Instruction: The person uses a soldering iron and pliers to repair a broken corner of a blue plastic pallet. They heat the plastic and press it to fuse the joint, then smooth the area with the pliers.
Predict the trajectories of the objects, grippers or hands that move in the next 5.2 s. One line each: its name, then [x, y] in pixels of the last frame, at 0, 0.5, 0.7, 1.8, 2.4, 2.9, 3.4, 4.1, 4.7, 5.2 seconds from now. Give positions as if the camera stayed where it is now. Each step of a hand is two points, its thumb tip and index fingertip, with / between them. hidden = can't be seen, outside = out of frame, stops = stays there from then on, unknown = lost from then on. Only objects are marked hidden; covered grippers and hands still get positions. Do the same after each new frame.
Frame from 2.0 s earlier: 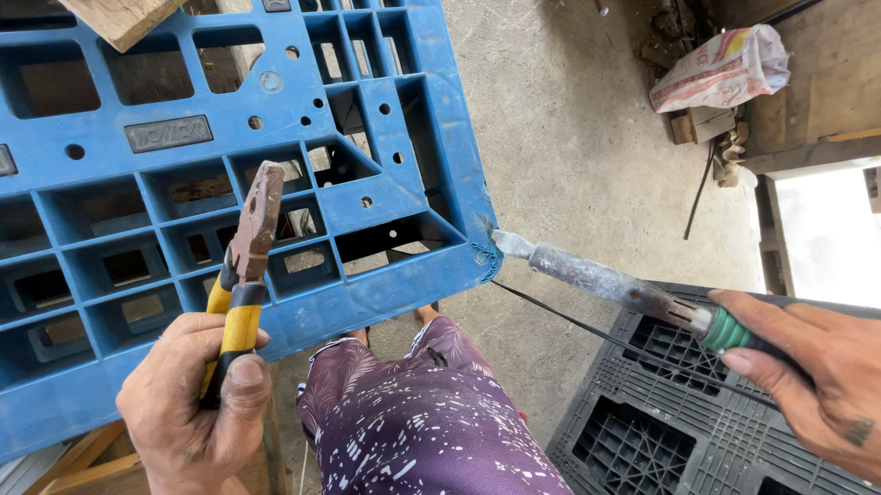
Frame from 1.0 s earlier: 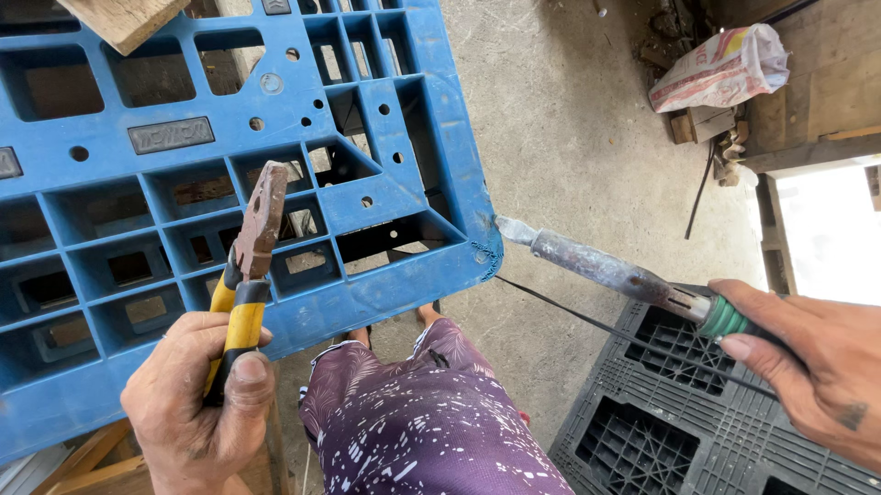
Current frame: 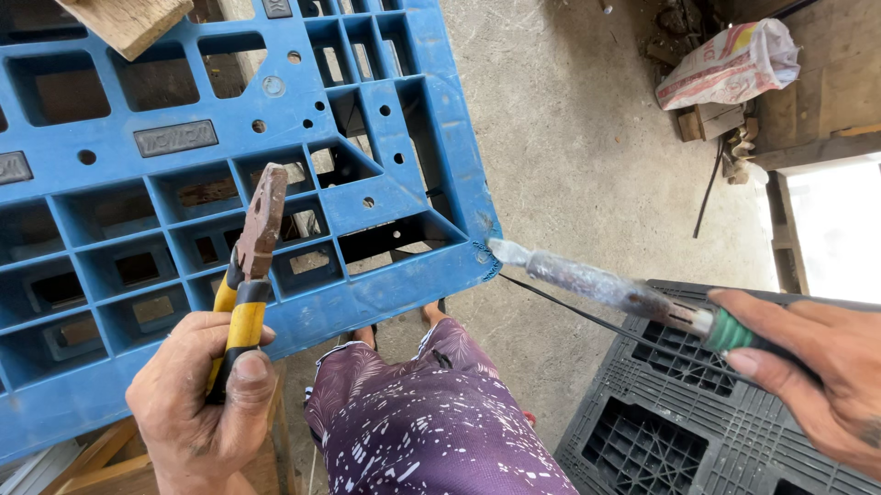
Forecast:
soldering iron with green and black handle: [655, 305] [664, 304] [658, 296] [664, 283] [660, 288] [655, 282] [657, 281] [652, 285] [647, 287] [654, 284]
right hand: [723, 353]/[712, 298] [731, 353]/[711, 303] [735, 352]/[721, 308] [731, 335]/[725, 289] [738, 338]/[724, 288] [727, 336]/[714, 278] [733, 344]/[717, 275] [720, 332]/[706, 281] [710, 335]/[702, 286] [723, 331]/[707, 288]

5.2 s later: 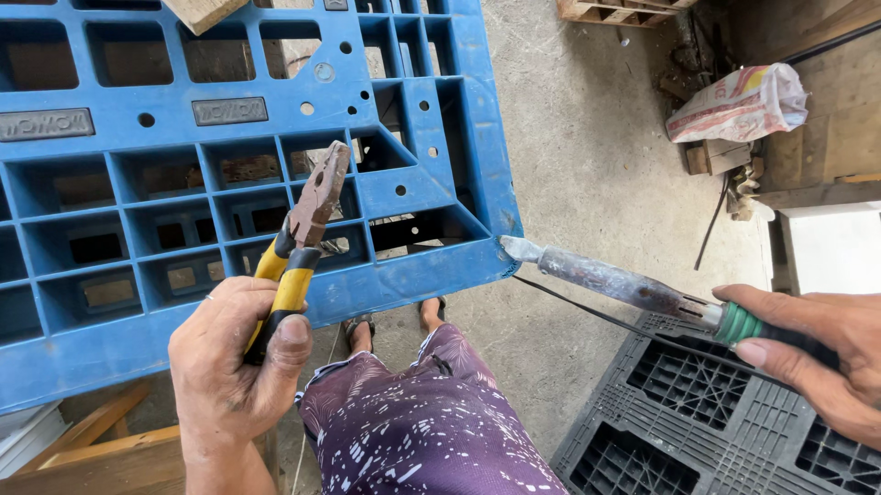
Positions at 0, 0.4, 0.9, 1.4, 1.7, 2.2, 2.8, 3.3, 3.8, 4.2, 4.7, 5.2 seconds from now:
yellow-handled pliers: [297, 247] [293, 247] [296, 248] [293, 246] [293, 245] [293, 246] [295, 246] [297, 246] [297, 246] [297, 246] [287, 243] [309, 277]
soldering iron with green and black handle: [663, 298] [658, 302] [658, 309] [661, 311] [655, 308] [653, 305] [657, 307] [669, 303] [663, 297] [664, 292] [664, 291] [646, 207]
left hand: [312, 316]/[290, 299] [311, 315]/[289, 296] [312, 316]/[291, 299] [309, 314]/[288, 297] [309, 314]/[289, 297] [311, 315]/[290, 298] [313, 313]/[291, 296] [313, 314]/[292, 297] [313, 314]/[291, 298] [313, 314]/[291, 298] [301, 313]/[287, 297] [342, 325]/[329, 338]
right hand: [730, 348]/[716, 305] [721, 351]/[713, 304] [723, 363]/[717, 315] [721, 357]/[713, 311] [721, 355]/[710, 310] [730, 358]/[720, 311] [731, 361]/[720, 315] [728, 353]/[718, 306] [727, 344]/[713, 298] [732, 342]/[719, 295] [738, 338]/[723, 295] [690, 251]/[685, 219]

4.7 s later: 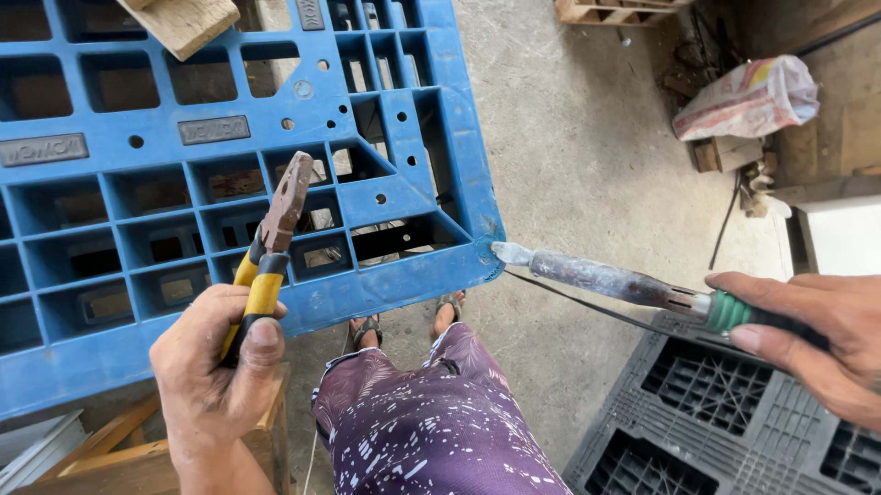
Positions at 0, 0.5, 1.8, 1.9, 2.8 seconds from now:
yellow-handled pliers: [270, 252] [291, 284] [285, 158] stops
soldering iron with green and black handle: [654, 292] [641, 208] [595, 16] [553, 36] [621, 83]
left hand: [280, 318]/[271, 304] [320, 329]/[311, 343] [687, 194]/[618, 191] [689, 162]/[620, 169] [625, 161]/[607, 171]
right hand: [727, 337]/[713, 293] [687, 251]/[680, 219] [698, 142]/[664, 128] [678, 119]/[617, 110] outside

